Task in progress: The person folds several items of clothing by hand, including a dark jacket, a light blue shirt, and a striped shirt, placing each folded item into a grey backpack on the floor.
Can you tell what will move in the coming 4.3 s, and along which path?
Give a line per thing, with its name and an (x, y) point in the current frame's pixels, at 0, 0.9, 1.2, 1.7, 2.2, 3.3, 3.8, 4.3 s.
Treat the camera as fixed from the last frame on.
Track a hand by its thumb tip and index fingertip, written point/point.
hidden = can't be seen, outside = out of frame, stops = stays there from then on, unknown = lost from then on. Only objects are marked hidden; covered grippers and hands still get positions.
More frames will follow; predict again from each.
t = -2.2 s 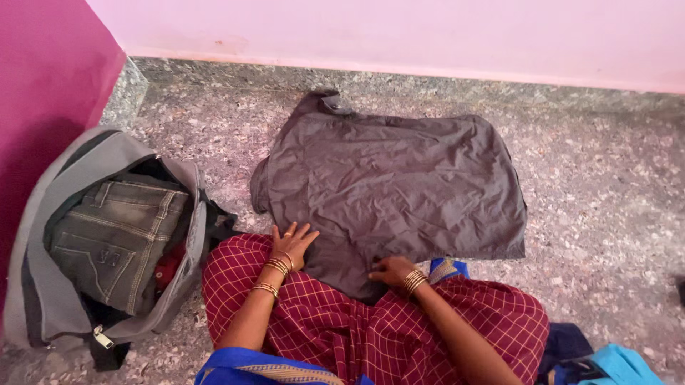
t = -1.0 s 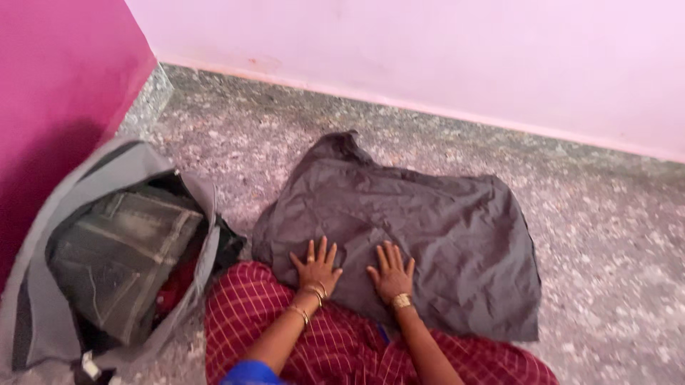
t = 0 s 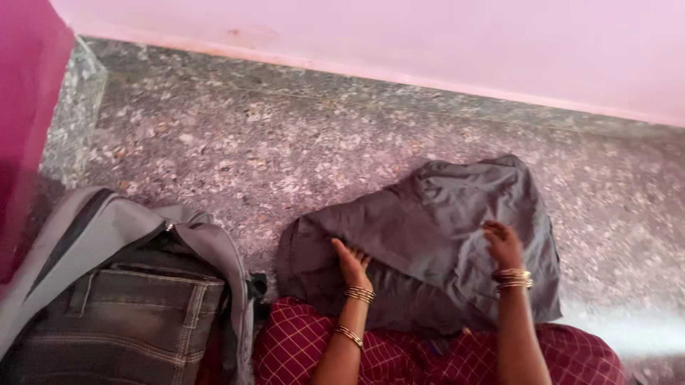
dark grey shirt: (423, 251) (448, 261) (451, 251) (465, 252) (457, 256) (450, 229) (438, 231) (450, 255)
left hand: (335, 242)/(353, 238) (360, 266)/(354, 265) (381, 303)/(373, 307) (382, 285)/(373, 288) (360, 283)/(353, 277) (408, 264)/(397, 240) (391, 205)/(386, 179) (387, 244)/(391, 236)
right hand: (485, 228)/(484, 219) (531, 286)/(554, 278) (549, 305)/(564, 320) (558, 300)/(556, 304) (571, 294)/(564, 287) (495, 250)/(490, 242) (517, 188)/(513, 170) (602, 278)/(599, 273)

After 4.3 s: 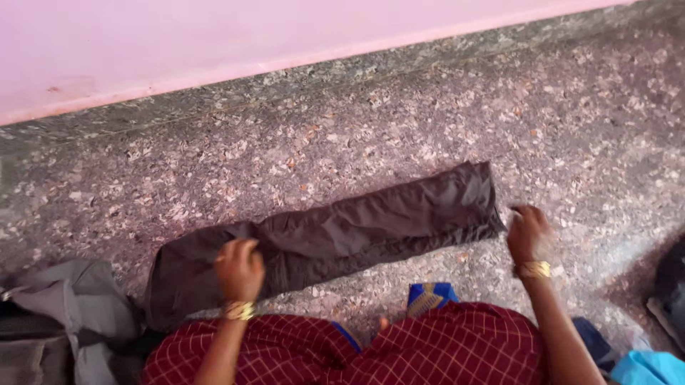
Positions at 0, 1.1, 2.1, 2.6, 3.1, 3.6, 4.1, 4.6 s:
dark grey shirt: (332, 241) (344, 240) (322, 255) (253, 267) (272, 248) (296, 250) (350, 276) (321, 263)
left hand: (254, 250)/(253, 241) (390, 244)/(386, 223) (344, 253)/(346, 231) (210, 288)/(193, 288) (278, 242)/(267, 219) (271, 252)/(253, 235) (271, 272)/(306, 257) (320, 264)/(306, 240)
right hand: (514, 215)/(511, 210) (445, 206)/(445, 196) (375, 253)/(379, 236) (277, 266)/(274, 250) (277, 252)/(276, 224) (331, 250)/(353, 231) (285, 309)/(306, 273) (325, 255)/(334, 228)

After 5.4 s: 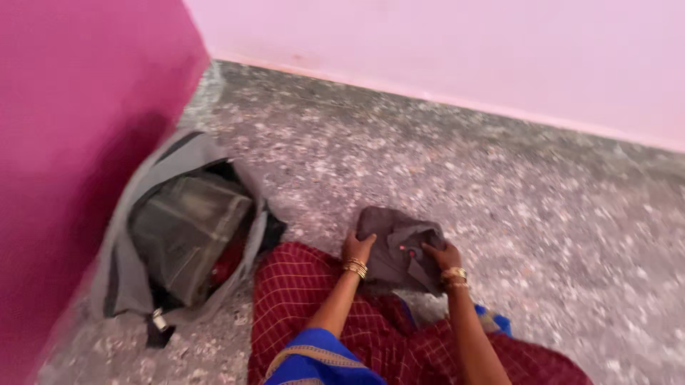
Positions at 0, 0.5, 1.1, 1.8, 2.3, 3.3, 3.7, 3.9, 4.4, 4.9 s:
dark grey shirt: (398, 250) (159, 232) (143, 176) (148, 191) stops
light blue shirt: outside outside outside outside outside (566, 300) (431, 200) (392, 226) (350, 228) (349, 203)
left hand: (375, 235)/(358, 232) (160, 246)/(126, 252) (190, 204)/(169, 191) (232, 202)/(219, 187) (581, 382)/(598, 372) (552, 276)/(550, 232) (394, 157)/(391, 131) (345, 164)/(337, 151) (315, 161)/(321, 150) (331, 117)/(348, 72)
right hand: (421, 243)/(431, 242) (217, 182)/(226, 168) (195, 207)/(184, 183) (268, 257)/(266, 231) outside (617, 373)/outside (461, 244)/(466, 232) (442, 198)/(435, 189) (358, 212)/(384, 166) (370, 134)/(381, 103)

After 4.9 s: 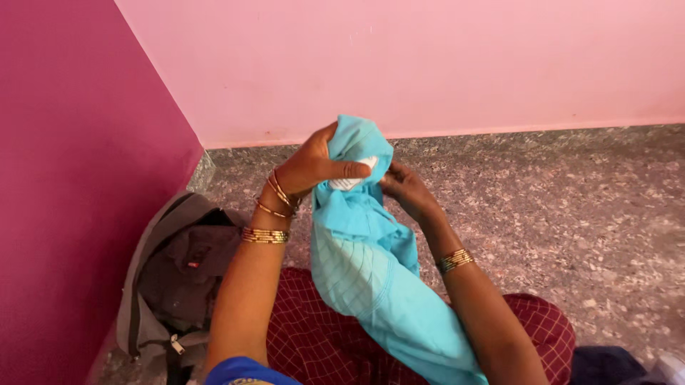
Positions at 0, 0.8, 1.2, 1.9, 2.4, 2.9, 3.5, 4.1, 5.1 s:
light blue shirt: (369, 251) (397, 218) (408, 260) (456, 291) (430, 283) (414, 291) (417, 302) (398, 307) (401, 304)
left hand: (361, 170)/(365, 135) (329, 134)/(331, 122) (353, 218)/(360, 210) (394, 270)/(380, 256) (312, 230)/(311, 224) (313, 251)/(308, 233) (338, 218)/(330, 217) (384, 254)/(395, 257) (401, 303)/(397, 293)
right hand: (380, 184)/(383, 158) (476, 140)/(468, 145) (514, 207)/(513, 207) (615, 240)/(627, 237) (596, 265)/(588, 257) (550, 276)/(552, 261) (501, 228)/(511, 223) (417, 267)/(413, 256) (410, 284)/(411, 270)

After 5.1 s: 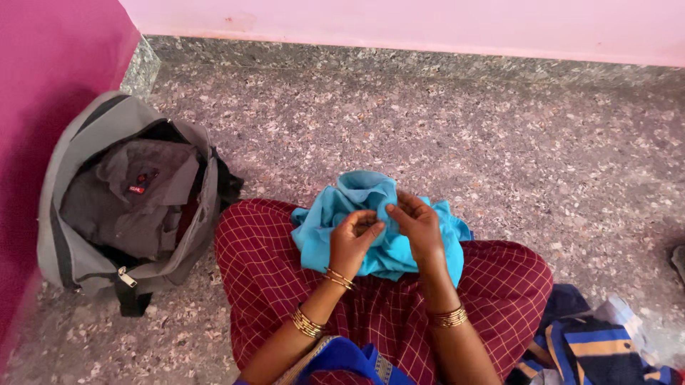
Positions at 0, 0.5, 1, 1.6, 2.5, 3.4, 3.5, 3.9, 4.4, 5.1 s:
left hand: (381, 226)/(377, 217) (367, 230)/(363, 227) (371, 231)/(367, 231) (373, 235)/(372, 235) (376, 238)/(372, 236) (378, 240)/(375, 238) (378, 241)/(375, 239) (380, 243)/(377, 236) (376, 242)/(375, 237) (375, 244)/(375, 240)
right hand: (390, 208)/(391, 194) (381, 236)/(385, 221) (390, 229)/(402, 219) (382, 239)/(384, 232) (381, 237)/(388, 232) (385, 242)/(392, 240) (385, 242)/(391, 239) (387, 243)/(395, 237) (389, 243)/(399, 240) (380, 246)/(389, 231)

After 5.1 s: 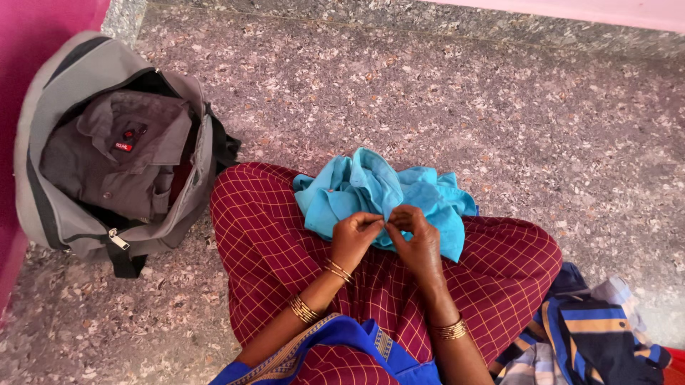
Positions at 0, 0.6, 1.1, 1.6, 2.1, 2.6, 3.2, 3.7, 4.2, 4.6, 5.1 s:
light blue shirt: (384, 201) (383, 201) (382, 200) (383, 201) (383, 201) (379, 202) (424, 146) (421, 128) (467, 107) (431, 135) (380, 215)
left hand: (381, 223)/(382, 218) (373, 219)/(364, 216) (371, 217)/(360, 214) (371, 220)/(359, 217) (373, 220)/(359, 217) (378, 142)/(358, 131) outside outside outside outside (256, 192)/(248, 190)
right hand: (388, 225)/(398, 209) (382, 227)/(394, 212) (378, 227)/(389, 213) (382, 224)/(396, 211) (385, 221)/(397, 212) (395, 206)/(408, 190) (485, 185)/(510, 184) (425, 188)/(434, 176) (377, 175)/(390, 158) (554, 172)/(560, 159) (432, 338)/(420, 327)

